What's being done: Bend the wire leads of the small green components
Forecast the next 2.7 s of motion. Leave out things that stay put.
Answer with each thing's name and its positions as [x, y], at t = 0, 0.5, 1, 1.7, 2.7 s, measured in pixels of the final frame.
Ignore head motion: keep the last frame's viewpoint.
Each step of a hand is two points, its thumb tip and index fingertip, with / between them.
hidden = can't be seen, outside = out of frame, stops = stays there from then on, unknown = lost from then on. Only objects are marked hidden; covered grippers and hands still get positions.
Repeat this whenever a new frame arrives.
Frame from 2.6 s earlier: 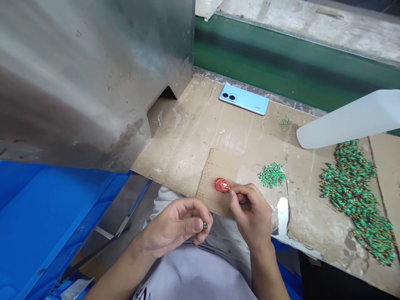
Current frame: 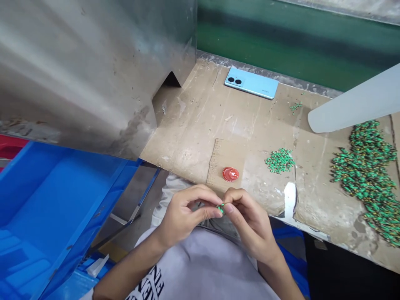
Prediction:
small green and gold component: [221, 208] [223, 210] [223, 215] [223, 218] [226, 215]
left hand: [229, 212]/[222, 205] [233, 216]/[224, 212] [233, 219]/[221, 217] [230, 222]/[223, 219] [218, 215]/[227, 218]
right hand: [225, 204]/[223, 212] [225, 207]/[224, 215] [223, 212]/[225, 221] [222, 222]/[222, 222] [230, 221]/[230, 225]

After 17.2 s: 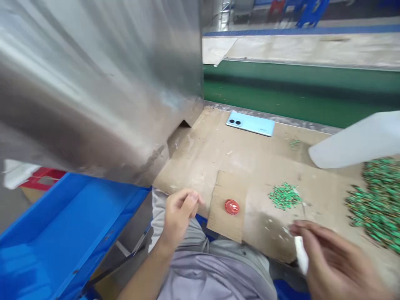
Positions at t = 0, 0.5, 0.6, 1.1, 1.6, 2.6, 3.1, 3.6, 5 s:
small green and gold component: hidden [208, 231] [209, 233] [212, 237] [206, 206] [208, 213] [206, 213] [199, 206] [220, 225]
small green and gold component: hidden hidden hidden hidden hidden hidden [189, 212] [184, 210] [196, 226]
tiny green piece: hidden hidden hidden [235, 227] [246, 209] [240, 208] [245, 215] hidden [235, 232]
left hand: [197, 189]/[203, 206] [233, 230]/[239, 241] [233, 230]/[238, 240] [229, 227]/[237, 234] [216, 206]/[217, 207] [209, 205]/[209, 213] [209, 210]/[205, 205] [203, 205]/[194, 206] [221, 224]/[219, 226]
right hand: [296, 230]/[303, 228] [243, 238]/[235, 239] [243, 236]/[238, 236] [241, 229]/[234, 230] [252, 213]/[248, 217] [245, 211]/[242, 216] [251, 220]/[246, 223] [224, 219]/[221, 225] [237, 234]/[234, 236]

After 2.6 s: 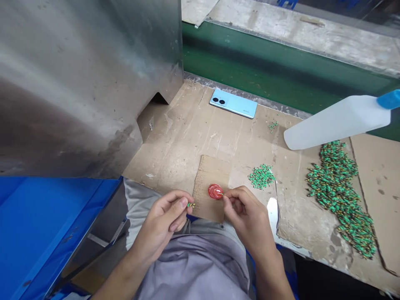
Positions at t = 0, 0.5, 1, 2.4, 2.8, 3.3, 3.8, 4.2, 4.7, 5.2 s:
small green and gold component: [190, 205] [188, 205] [180, 199] [203, 217] [205, 222] [210, 230] [212, 236] [214, 240] [215, 271] outside
small green and gold component: hidden [169, 207] [162, 205] [177, 220] [177, 221] [180, 228] [182, 231] [182, 232] [184, 261] [184, 291]
tiny green piece: [222, 194] [228, 202] hidden [220, 223] [226, 222] hidden hidden hidden hidden hidden
left hand: [191, 197]/[192, 204] [191, 202]/[187, 196] [184, 197]/[174, 198] [204, 214]/[202, 217] [207, 226]/[203, 224] [218, 236]/[212, 229] [221, 238]/[214, 235] [222, 241]/[215, 239] [228, 280]/[214, 268] outside
right hand: [227, 196]/[224, 202] [233, 205]/[229, 210] [207, 207]/[203, 212] [221, 225]/[219, 228] [225, 219]/[223, 224] [211, 224]/[211, 233] [214, 228]/[212, 238] [215, 234]/[213, 244] [221, 272]/[212, 274] outside

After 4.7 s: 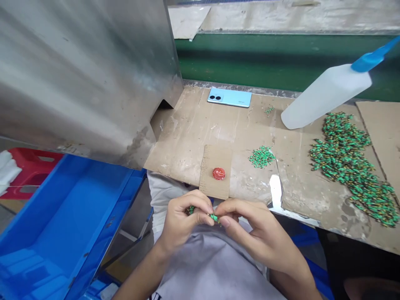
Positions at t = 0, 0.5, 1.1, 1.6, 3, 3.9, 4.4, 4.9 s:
small green and gold component: [214, 217] [215, 261] [215, 245] [209, 211] hidden hidden hidden hidden
small green and gold component: [190, 210] [190, 224] [190, 246] [186, 206] hidden hidden hidden hidden
tiny green piece: hidden hidden hidden hidden hidden [228, 194] [225, 190] [222, 187]
left hand: [222, 219]/[214, 217] [220, 266]/[211, 258] [224, 254]/[206, 242] [203, 204]/[193, 213] [191, 165]/[185, 162] [225, 192]/[229, 193] [223, 187]/[221, 191] [221, 185]/[219, 189]
right hand: [218, 217]/[212, 221] [219, 269]/[219, 271] [221, 251]/[221, 254] [213, 214]/[210, 219] [269, 159]/[266, 166] [229, 193]/[230, 200] [222, 188]/[223, 193] [224, 188]/[222, 190]

